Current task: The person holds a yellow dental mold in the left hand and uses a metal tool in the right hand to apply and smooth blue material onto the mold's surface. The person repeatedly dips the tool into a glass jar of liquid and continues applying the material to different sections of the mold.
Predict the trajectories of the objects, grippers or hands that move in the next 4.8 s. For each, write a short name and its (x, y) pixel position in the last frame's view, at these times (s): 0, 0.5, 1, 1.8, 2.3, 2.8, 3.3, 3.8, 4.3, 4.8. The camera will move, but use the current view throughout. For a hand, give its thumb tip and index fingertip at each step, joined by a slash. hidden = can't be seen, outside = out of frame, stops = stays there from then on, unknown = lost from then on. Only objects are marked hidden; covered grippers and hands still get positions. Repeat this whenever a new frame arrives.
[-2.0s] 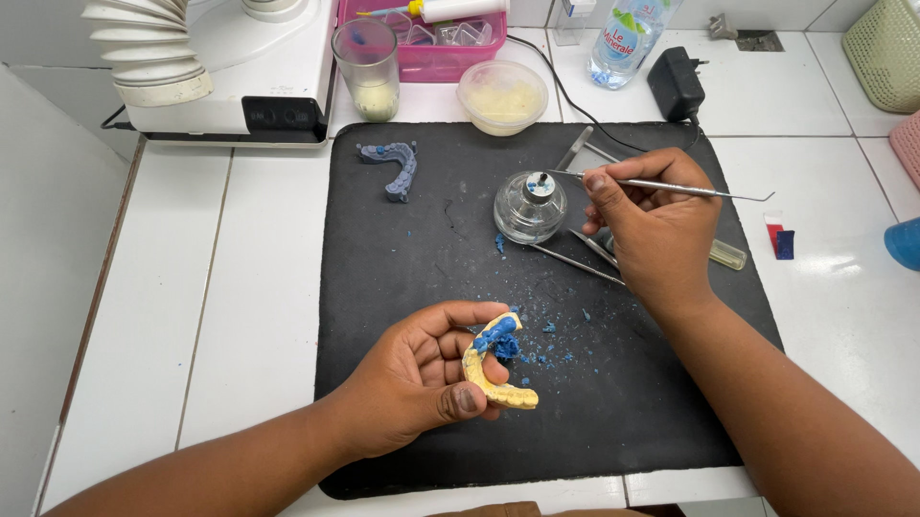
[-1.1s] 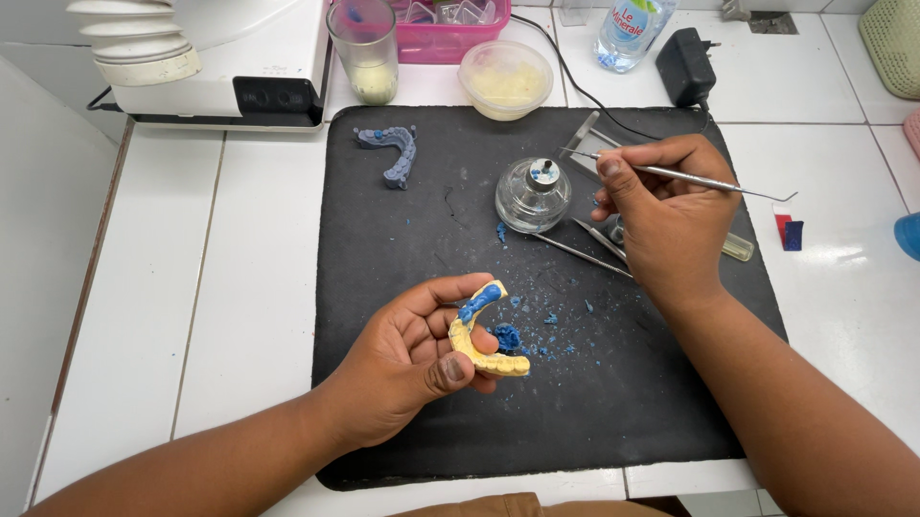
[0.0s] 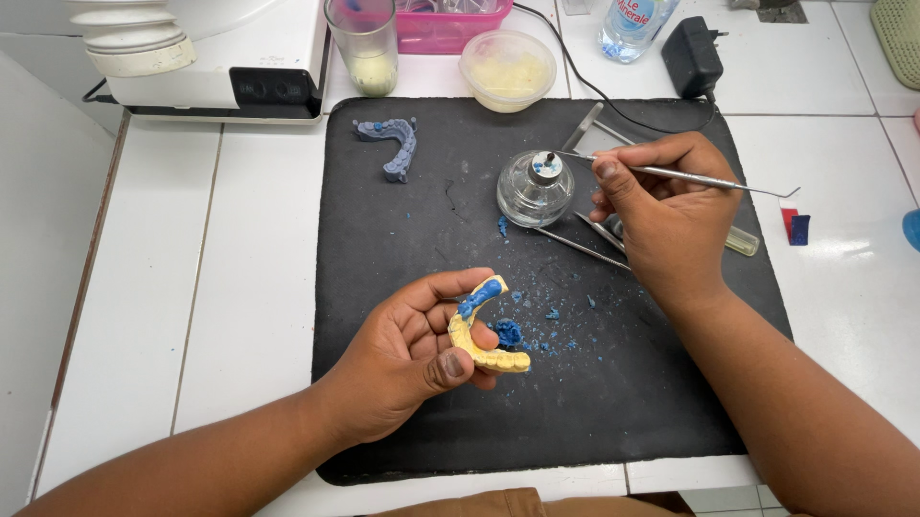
yellow dental mold with blue wax: (461, 335) (431, 294) (429, 288) (432, 293) (437, 299) (445, 308) (459, 342) (461, 352) (467, 370) (467, 370)
double-ended metal wax tool: (676, 175) (661, 211) (592, 251) (634, 225) (672, 162) (668, 164) (659, 281) (659, 334) (668, 355) (665, 363)
left hand: (465, 347)/(490, 282) (433, 308)/(450, 244) (432, 301)/(449, 241) (436, 305)/(452, 244) (438, 313)/(457, 250) (443, 317)/(469, 256) (444, 349)/(497, 293) (446, 356)/(507, 303) (453, 377)/(514, 317) (458, 377)/(516, 316)
right hand: (606, 160)/(626, 160) (580, 235)/(603, 231) (541, 297)/(555, 291) (568, 262)/(585, 254) (606, 145)/(625, 148) (602, 151)/(621, 154) (598, 290)/(612, 273) (579, 335)/(596, 320) (583, 354)/(603, 339) (581, 357)/(599, 346)

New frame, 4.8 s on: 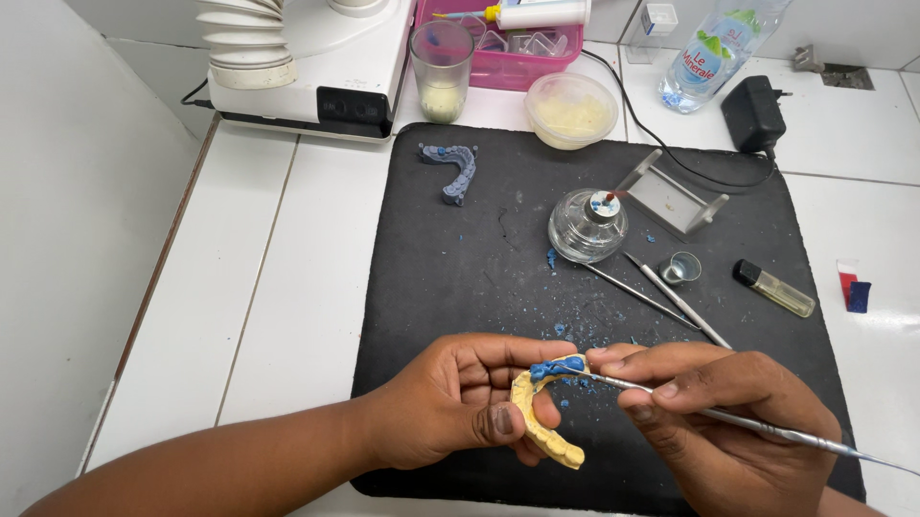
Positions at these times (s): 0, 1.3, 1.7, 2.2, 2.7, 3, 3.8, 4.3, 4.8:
yellow dental mold with blue wax: (523, 399) (524, 422) (489, 345) (500, 335) (502, 339) (502, 342) (501, 345) stops
double-ended metal wax tool: (733, 419) (783, 351) (684, 289) (665, 290) (663, 315) (661, 316) (711, 296) (675, 289) (677, 295)
left hand: (520, 407)/(572, 351) (520, 441)/(574, 370) (484, 360)/(522, 294) (501, 350)/(531, 289) (501, 355)/(532, 290) (502, 356)/(532, 293) (501, 361)/(532, 295) stops
right hand: (641, 401)/(663, 393) (714, 348)/(734, 346) (623, 325)/(640, 322) (605, 313)/(622, 310) (613, 360)/(630, 353) (612, 362)/(627, 352) (643, 335)/(666, 329) (616, 325)/(632, 322) (626, 328)/(638, 325)

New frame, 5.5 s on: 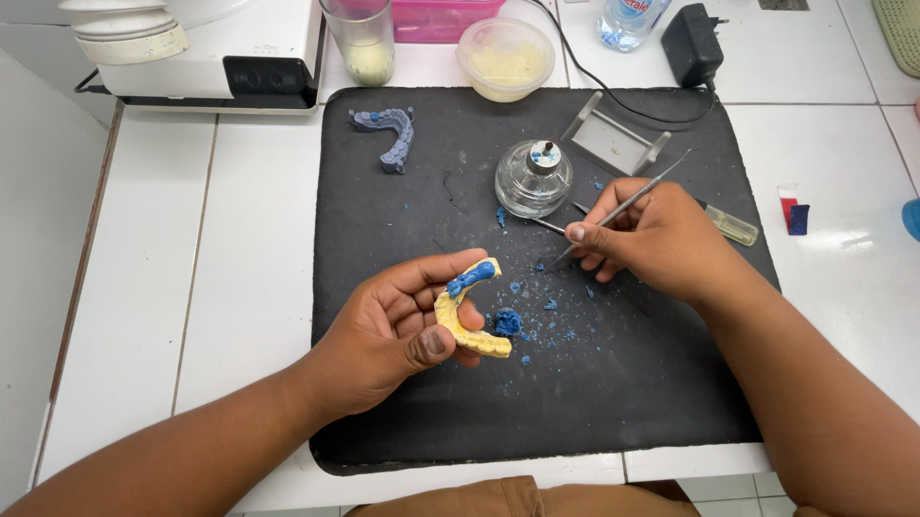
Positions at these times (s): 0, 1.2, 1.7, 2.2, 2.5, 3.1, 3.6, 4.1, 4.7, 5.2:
yellow dental mold with blue wax: (447, 313) (460, 320) (461, 318) (463, 322) (467, 328) (472, 349) (471, 354) stops
double-ended metal wax tool: (621, 208) (666, 153) (673, 162) (673, 216) (675, 309) (673, 354) (666, 372) stops
left hand: (444, 332)/(479, 261) (455, 333)/(492, 268) (458, 330)/(492, 267) (459, 331)/(496, 275) (461, 337)/(502, 282) (470, 358)/(512, 299) (468, 363)/(511, 302) stops
right hand: (573, 233)/(590, 237) (616, 136)/(610, 132) (621, 147)/(619, 140) (634, 219)/(620, 210) (578, 312)/(599, 298) (576, 351)/(598, 332) (565, 372)/(585, 353) stops

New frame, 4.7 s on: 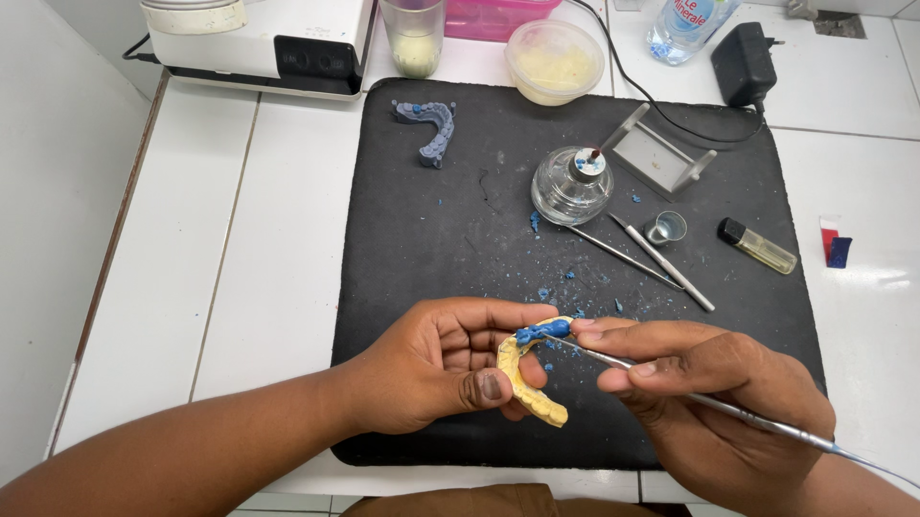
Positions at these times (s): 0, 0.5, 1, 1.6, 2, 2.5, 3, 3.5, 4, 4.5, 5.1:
yellow dental mold with blue wax: (509, 365) (509, 366) (507, 357) (505, 344) (505, 345) (505, 346) (504, 345) (503, 345) (503, 346) (503, 348) (511, 352)
double-ended metal wax tool: (722, 406) (726, 409) (770, 285) (673, 261) (670, 263) (668, 263) (668, 261) (677, 273) (678, 263) (658, 264) (762, 200)
left hand: (512, 378)/(553, 316) (509, 377)/(553, 316) (506, 377)/(549, 310) (509, 365)/(544, 294) (508, 367)/(544, 297) (509, 367)/(544, 298) (509, 367)/(544, 298) (505, 362)/(542, 295) (508, 367)/(546, 298) (508, 368)/(545, 300) (513, 374)/(550, 304)
right hand: (611, 390)/(632, 373) (611, 388)/(636, 376) (668, 284)/(694, 283) (606, 300)/(629, 300) (604, 297)/(630, 299) (611, 299)/(627, 298) (613, 297)/(626, 297) (613, 309)/(624, 307) (612, 306)/(635, 304) (606, 312)/(622, 305) (700, 185)/(707, 180)

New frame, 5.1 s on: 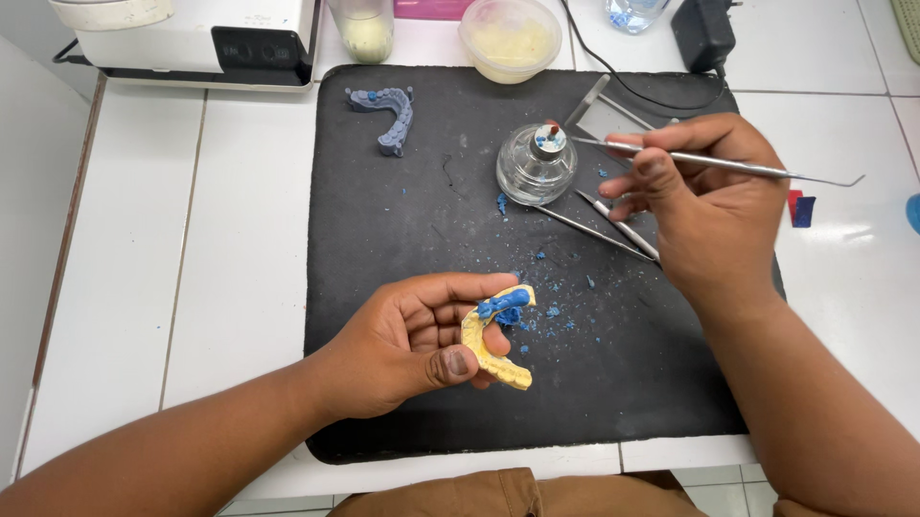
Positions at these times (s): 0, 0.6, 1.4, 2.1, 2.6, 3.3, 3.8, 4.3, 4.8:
yellow dental mold with blue wax: (473, 335) (468, 339) (470, 327) (472, 349) (470, 353) (472, 354) (474, 358) stops
double-ended metal wax tool: (712, 161) (676, 149) (697, 235) (693, 332) (687, 352) (683, 357) stops
left hand: (473, 357)/(512, 283) (469, 363)/(506, 286) (465, 340)/(502, 279) (467, 368)/(509, 297) (466, 371)/(509, 300) (468, 371)/(510, 300) (469, 375)/(514, 306) stops
right hand: (650, 149)/(658, 145) (617, 134)/(621, 130) (628, 235)/(631, 231) (612, 326)/(627, 318) (599, 348)/(610, 333) (596, 353)/(609, 338) (598, 353)/(614, 346) (601, 356)/(615, 349) (608, 358)/(622, 347)

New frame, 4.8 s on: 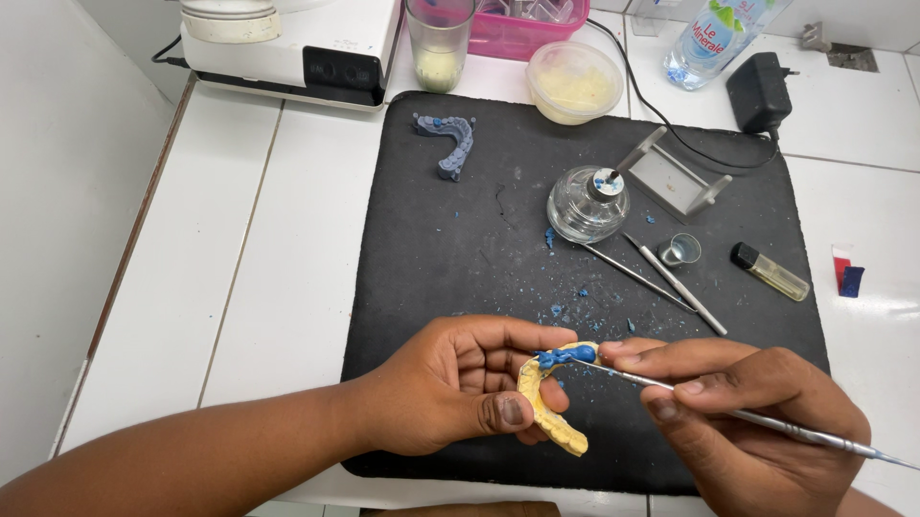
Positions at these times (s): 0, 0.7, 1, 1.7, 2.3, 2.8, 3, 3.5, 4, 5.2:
yellow dental mold with blue wax: (529, 388) (529, 388) (530, 387) (528, 378) (506, 319) (511, 326) (511, 327) (513, 329) (514, 331) (517, 337)
double-ended metal wax tool: (745, 415) (742, 419) (737, 418) (773, 384) (688, 280) (689, 278) (689, 279) (686, 283) (686, 279) (753, 198)
left hand: (529, 403)/(570, 341) (529, 401)/(570, 340) (529, 401)/(571, 340) (529, 394)/(569, 334) (506, 332)/(535, 278) (512, 336)/(542, 283) (513, 339)/(544, 285) (516, 342)/(546, 289) stops
right hand: (666, 403)/(683, 394) (664, 401)/(685, 397) (654, 399)/(673, 395) (709, 382)/(733, 369) (630, 308)/(646, 310) (630, 309)/(644, 311) (630, 311)/(642, 312) (628, 314)/(637, 315) (624, 309)/(637, 313) (692, 177)/(705, 180)

